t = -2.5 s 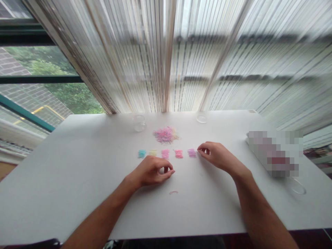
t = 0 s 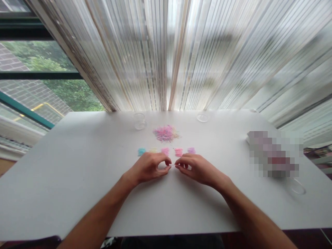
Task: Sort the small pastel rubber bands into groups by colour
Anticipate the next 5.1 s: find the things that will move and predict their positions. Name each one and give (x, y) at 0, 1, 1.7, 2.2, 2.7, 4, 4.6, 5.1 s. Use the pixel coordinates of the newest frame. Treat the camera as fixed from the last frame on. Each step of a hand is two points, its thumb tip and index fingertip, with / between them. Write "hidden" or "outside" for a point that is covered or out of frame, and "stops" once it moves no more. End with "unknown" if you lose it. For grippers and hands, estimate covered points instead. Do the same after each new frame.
pink rubber band: (173, 165) (173, 164) (165, 156) (168, 160) (171, 161) (165, 157) hidden hidden
left hand: (168, 167)/(171, 167) (168, 164)/(170, 166) (159, 156)/(161, 156) (163, 160)/(166, 160) (164, 161)/(167, 163) (159, 158)/(161, 156) (148, 144)/(149, 144) (148, 137)/(149, 138)
right hand: (179, 167)/(176, 169) (180, 166)/(178, 168) (180, 167)/(178, 169) (177, 163)/(174, 161) (177, 163)/(176, 164) (176, 165)/(174, 165) (176, 166)/(168, 159) (195, 140)/(192, 139)

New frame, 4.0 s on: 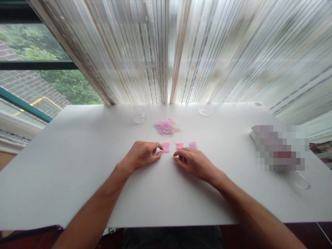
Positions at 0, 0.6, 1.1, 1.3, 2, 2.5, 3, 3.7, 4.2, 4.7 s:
small bunch of pastel rubber bands: hidden hidden hidden hidden (166, 125) (165, 122) (164, 119) (166, 118) (179, 162) (174, 169)
left hand: (159, 152)/(161, 150) (148, 138)/(149, 138) (147, 131)/(149, 132) (157, 127)/(158, 128) (163, 128)/(166, 127) (162, 123)/(164, 124) (162, 120)/(163, 122) (163, 119)/(166, 120) (179, 162)/(182, 165) (168, 172)/(170, 166)
right hand: (177, 159)/(175, 159) (176, 160)/(169, 153) (197, 133)/(193, 133) (208, 125)/(204, 127) (204, 125)/(200, 128) (204, 126)/(199, 129) (203, 126)/(199, 129) (203, 126)/(199, 129) (204, 125)/(199, 128) (182, 165)/(179, 164)

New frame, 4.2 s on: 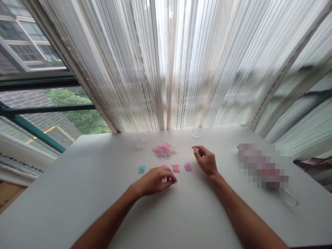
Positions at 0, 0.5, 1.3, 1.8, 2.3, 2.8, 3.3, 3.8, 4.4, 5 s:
small bunch of pastel rubber bands: (175, 183) (171, 191) (171, 191) (171, 190) (170, 190) stops
coral pink rubber band: hidden hidden hidden hidden hidden hidden (172, 185) (172, 183) (177, 171) (177, 171)
left hand: (175, 183)/(177, 186) (166, 195)/(168, 188) (166, 194)/(167, 192) (169, 190)/(169, 192) (166, 190)/(166, 192) (169, 192)/(170, 186) (169, 187)/(171, 187) (168, 185)/(170, 184) (169, 186)/(170, 187) (167, 186)/(168, 187)
right hand: (194, 148)/(191, 150) (177, 187)/(175, 185) (176, 191)/(175, 192) (176, 190)/(174, 192) (179, 188)/(176, 191) (177, 185)/(175, 188) (177, 184)/(175, 187) (178, 182)/(176, 184) (182, 172)/(179, 172) (183, 171)/(180, 172)

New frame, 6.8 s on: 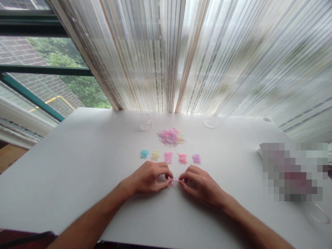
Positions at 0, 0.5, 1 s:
pink rubber band: (176, 180) (169, 163) (176, 170)
left hand: (170, 180)/(172, 182) (164, 162)/(165, 163) (171, 170)/(172, 170)
right hand: (183, 180)/(181, 183) (183, 179)/(180, 181) (184, 173)/(181, 171)

